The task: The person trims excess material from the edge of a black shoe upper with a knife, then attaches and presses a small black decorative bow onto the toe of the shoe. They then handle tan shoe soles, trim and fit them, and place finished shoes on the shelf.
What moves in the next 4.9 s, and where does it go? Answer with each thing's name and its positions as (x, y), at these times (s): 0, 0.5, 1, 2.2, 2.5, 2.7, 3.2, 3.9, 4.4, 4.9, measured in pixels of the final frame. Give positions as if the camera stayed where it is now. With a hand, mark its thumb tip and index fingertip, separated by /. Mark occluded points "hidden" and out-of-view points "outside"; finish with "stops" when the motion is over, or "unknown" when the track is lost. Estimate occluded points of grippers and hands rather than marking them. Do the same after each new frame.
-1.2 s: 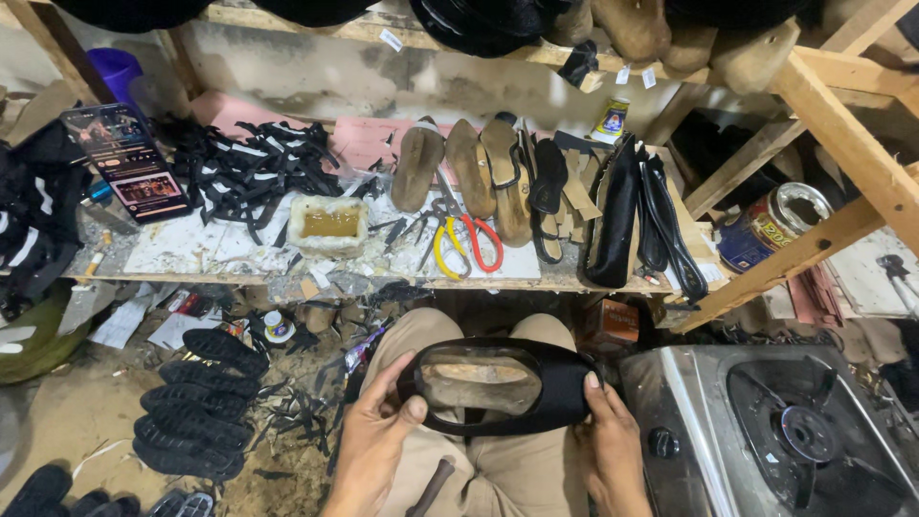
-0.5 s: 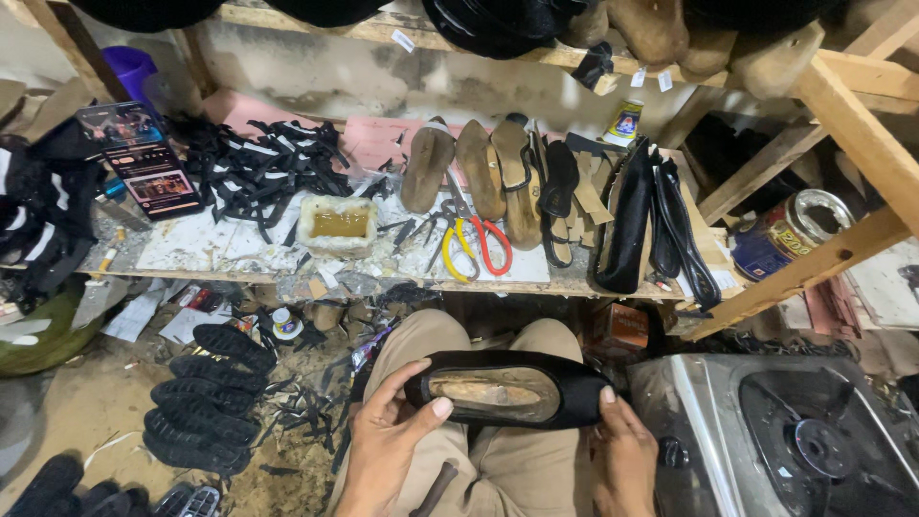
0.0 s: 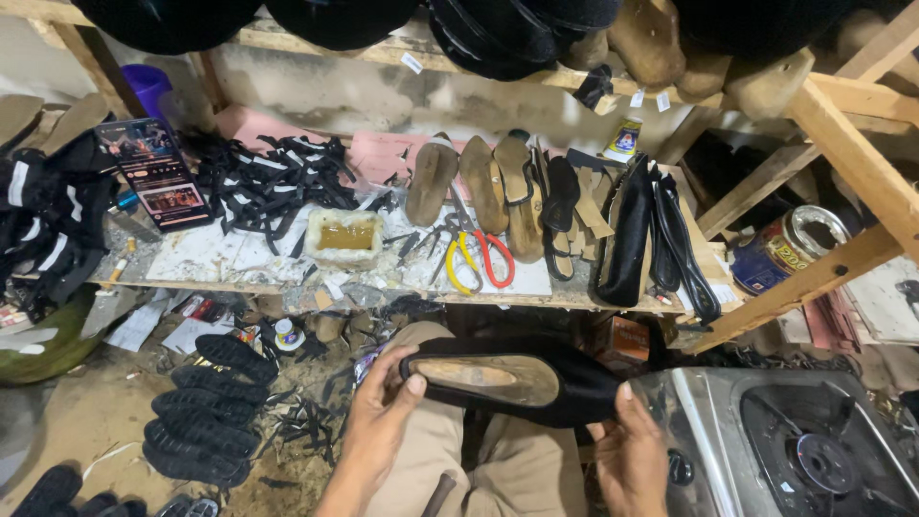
black shoe upper on a wooden last: (514, 382) (491, 346) (421, 316) (450, 313) (474, 325) (495, 326) (479, 328) (455, 329) (438, 336) (455, 338)
dark metal pincers: (462, 236) (462, 236) hidden (572, 223) (539, 283) (552, 307) (515, 307) (479, 307) (478, 323) (478, 307)
left hand: (424, 380)/(417, 350) (558, 408)/(510, 341) (430, 310)/(400, 266) (459, 291)/(435, 226) (487, 319)/(475, 250) (499, 339)/(493, 270) (482, 337)/(482, 270) (463, 342)/(458, 246) (428, 280)/(432, 261) (460, 332)/(450, 263)
right hand: (628, 389)/(611, 378) (569, 352)/(571, 339) (489, 247)/(482, 223) (556, 244)/(558, 229) (538, 311)/(538, 308) (549, 329)/(542, 345) (503, 334)/(524, 328) (481, 338)/(493, 321) (463, 344)/(463, 334) (482, 326)/(492, 306)

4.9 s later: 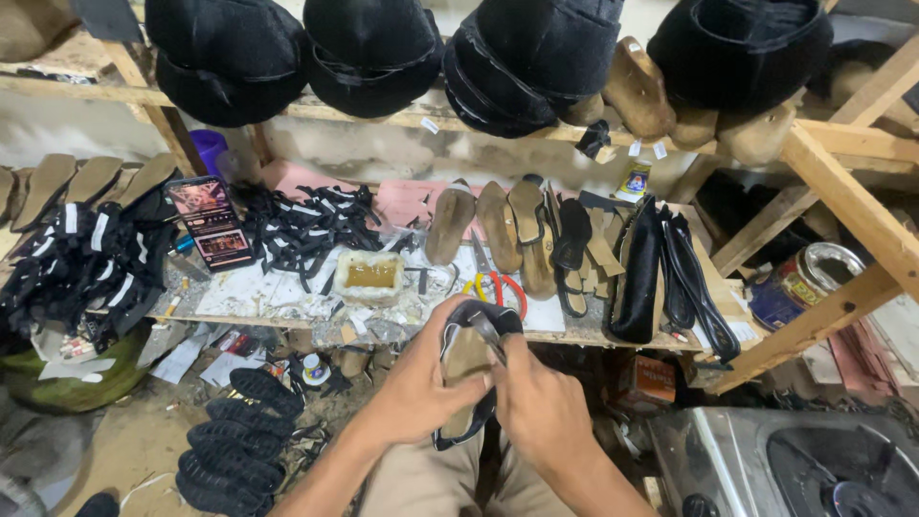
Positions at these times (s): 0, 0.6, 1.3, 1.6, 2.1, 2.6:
black shoe upper on a wooden last: (471, 371) (436, 365) (435, 415) (401, 437) (403, 437) (410, 438)
dark metal pincers: (494, 342) (524, 308) (494, 283) stops
left hand: (475, 365)/(466, 299) (439, 353)/(414, 306) (352, 338)/(347, 318) (248, 308)/(233, 268) (222, 289)/(209, 242) (224, 295)/(205, 249)
right hand: (496, 359)/(506, 340) (516, 326)/(529, 311) (474, 409)/(457, 406) (459, 426)/(451, 434) stops

